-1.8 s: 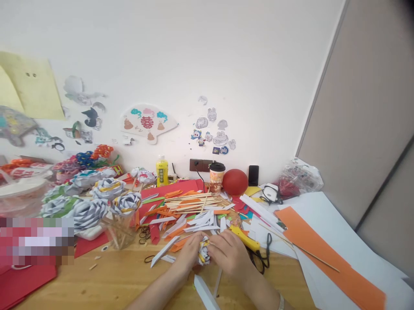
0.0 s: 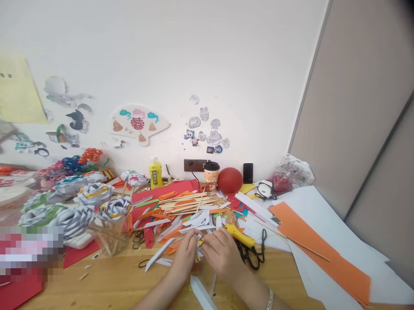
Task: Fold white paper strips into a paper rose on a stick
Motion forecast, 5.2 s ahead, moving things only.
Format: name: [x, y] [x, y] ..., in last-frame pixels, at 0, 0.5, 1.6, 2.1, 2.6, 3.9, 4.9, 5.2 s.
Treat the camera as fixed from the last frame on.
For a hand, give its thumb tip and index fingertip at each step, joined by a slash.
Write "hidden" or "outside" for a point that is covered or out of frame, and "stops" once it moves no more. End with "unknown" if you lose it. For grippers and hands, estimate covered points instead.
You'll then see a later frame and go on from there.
right hand: [205, 246]/[203, 250] [207, 251]/[201, 250] [206, 247]/[204, 250] [205, 247]/[203, 252] [207, 247]/[203, 252] [204, 247]/[204, 246] [204, 243]/[204, 240] [208, 245]/[205, 246]

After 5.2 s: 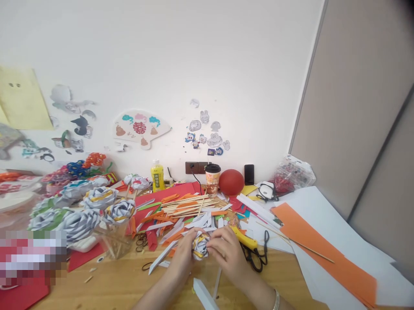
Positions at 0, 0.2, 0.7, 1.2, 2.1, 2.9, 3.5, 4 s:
right hand: [210, 247]/[207, 248] [210, 250]/[205, 250] [208, 252]/[206, 254] [208, 252]/[207, 256] [207, 250]/[207, 254] stops

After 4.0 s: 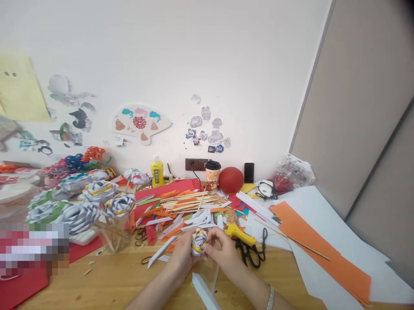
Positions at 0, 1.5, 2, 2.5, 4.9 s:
right hand: [203, 246]/[208, 243] [205, 250]/[207, 252] [205, 249]/[207, 250] stops

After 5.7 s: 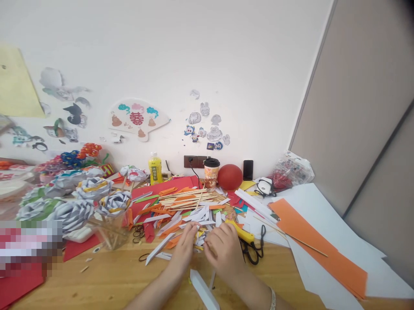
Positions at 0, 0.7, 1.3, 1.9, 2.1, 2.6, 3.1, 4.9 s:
right hand: [208, 241]/[209, 247] [207, 239]/[206, 245] [205, 241]/[203, 248] [204, 241]/[204, 246] [204, 242]/[204, 246] [206, 242]/[203, 250] stops

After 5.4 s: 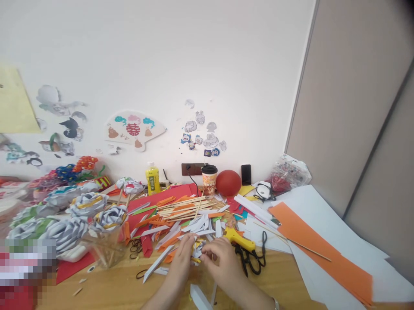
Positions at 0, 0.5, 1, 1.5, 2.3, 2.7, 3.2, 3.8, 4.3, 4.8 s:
white and yellow paper rose on a stick: [198, 250] [202, 249] [201, 241] [202, 243] [197, 251] [197, 250] [197, 256] [198, 258] [196, 255] [197, 255]
left hand: [193, 240]/[199, 239] [197, 236]/[203, 237] [202, 240]/[200, 232] [199, 238]/[202, 235] [195, 236]/[200, 241] [195, 236]/[200, 241] [200, 243]/[201, 246] [199, 243]/[202, 246] [196, 239]/[201, 242] [195, 238]/[200, 244]
right hand: [204, 255]/[201, 258] [208, 246]/[206, 254] [209, 243]/[209, 248] [214, 243]/[211, 249] [208, 248]/[206, 256] [209, 248]/[206, 255] [210, 253]/[208, 257] [210, 256]/[207, 261] [207, 253]/[206, 263] [206, 253]/[203, 256]

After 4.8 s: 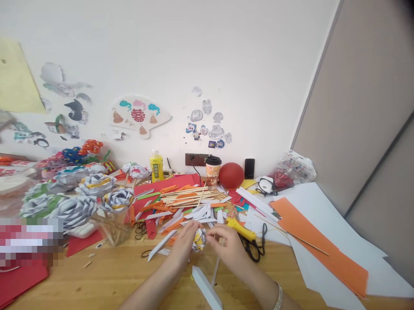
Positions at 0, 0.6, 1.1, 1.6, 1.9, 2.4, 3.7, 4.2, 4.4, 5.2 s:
white and yellow paper rose on a stick: [199, 239] [200, 241] [200, 243] [195, 235] [193, 233] [197, 234] [201, 243] [201, 244] [199, 246] [201, 251]
left hand: [198, 224]/[203, 230] [200, 228]/[202, 233] [201, 228]/[204, 233] [194, 224]/[196, 225] [194, 221]/[194, 222] [194, 218]/[199, 224] [204, 226]/[206, 232] [203, 227]/[206, 236] [203, 227]/[207, 236] [203, 235]/[208, 238]
right hand: [208, 238]/[205, 241] [210, 238]/[206, 242] [210, 242]/[208, 246] [203, 244]/[197, 238] [204, 250]/[194, 233] [202, 249]/[203, 222] [211, 236]/[209, 241] [209, 236]/[208, 240] [206, 238]/[209, 239] [206, 241]/[207, 239]

